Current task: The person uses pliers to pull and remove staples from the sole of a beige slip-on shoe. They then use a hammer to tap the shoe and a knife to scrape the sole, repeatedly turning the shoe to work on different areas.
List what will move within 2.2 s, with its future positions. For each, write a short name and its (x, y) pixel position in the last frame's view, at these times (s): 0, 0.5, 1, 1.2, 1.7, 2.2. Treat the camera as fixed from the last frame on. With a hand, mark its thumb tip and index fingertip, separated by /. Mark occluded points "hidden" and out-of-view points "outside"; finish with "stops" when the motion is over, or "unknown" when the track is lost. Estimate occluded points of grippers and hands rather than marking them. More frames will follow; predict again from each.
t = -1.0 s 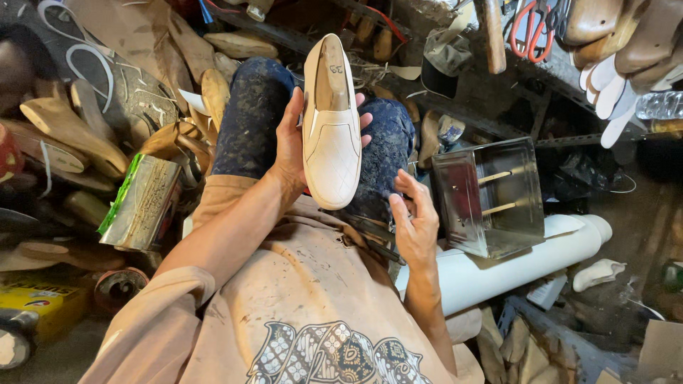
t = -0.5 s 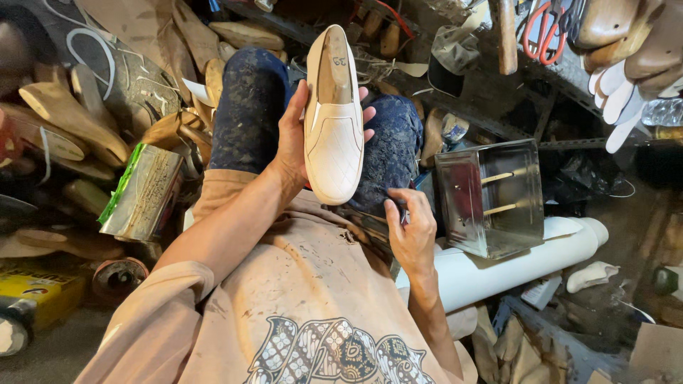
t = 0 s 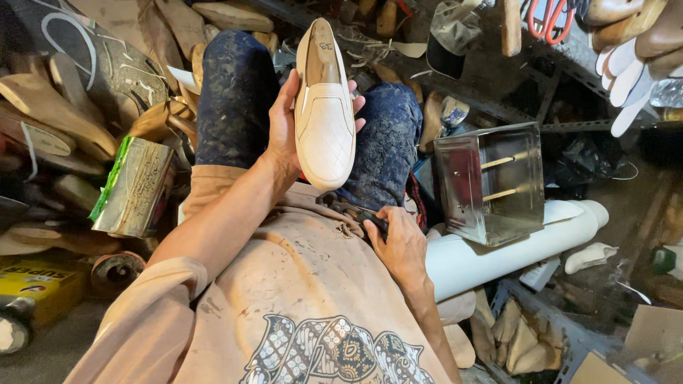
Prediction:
beige slip-on shoe on a wooden last: (324, 107) (322, 108) (342, 139) (351, 136) (336, 118) (343, 122)
black-handled metal pliers: (361, 215) (410, 222) (422, 202) (398, 208) (382, 167) (387, 169)
left hand: (296, 74)/(342, 75) (297, 74)/(344, 81) (339, 138)/(316, 83) (346, 172)/(339, 101) (324, 146)/(336, 102) (341, 148)/(360, 108)
right hand: (369, 223)/(381, 218) (427, 227)/(392, 216) (440, 205)/(406, 195) (396, 208)/(382, 191) (382, 181)/(383, 157) (390, 186)/(391, 161)

